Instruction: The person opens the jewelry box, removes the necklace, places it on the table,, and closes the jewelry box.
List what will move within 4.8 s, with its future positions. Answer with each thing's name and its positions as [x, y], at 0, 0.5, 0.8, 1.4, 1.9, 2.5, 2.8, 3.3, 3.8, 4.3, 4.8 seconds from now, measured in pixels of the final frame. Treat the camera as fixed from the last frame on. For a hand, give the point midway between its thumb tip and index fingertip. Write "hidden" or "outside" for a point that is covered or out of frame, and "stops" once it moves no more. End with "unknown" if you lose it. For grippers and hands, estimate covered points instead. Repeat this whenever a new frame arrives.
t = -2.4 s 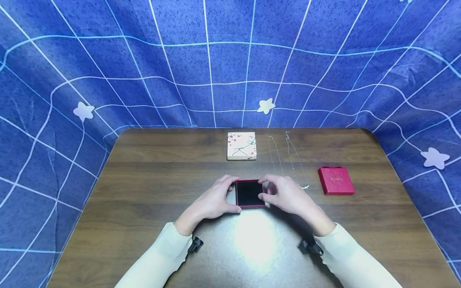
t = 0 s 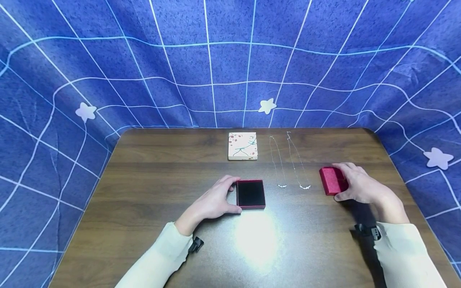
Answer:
red jewelry box lid with gold lettering: [336, 181] [336, 181] [335, 180] [327, 176] [308, 177] [282, 181] [269, 186] [256, 191] [252, 191] stops
right hand: [328, 182] [330, 182] [329, 182] [319, 178] [300, 179] [275, 183] [263, 186] [250, 191] [247, 192] stops

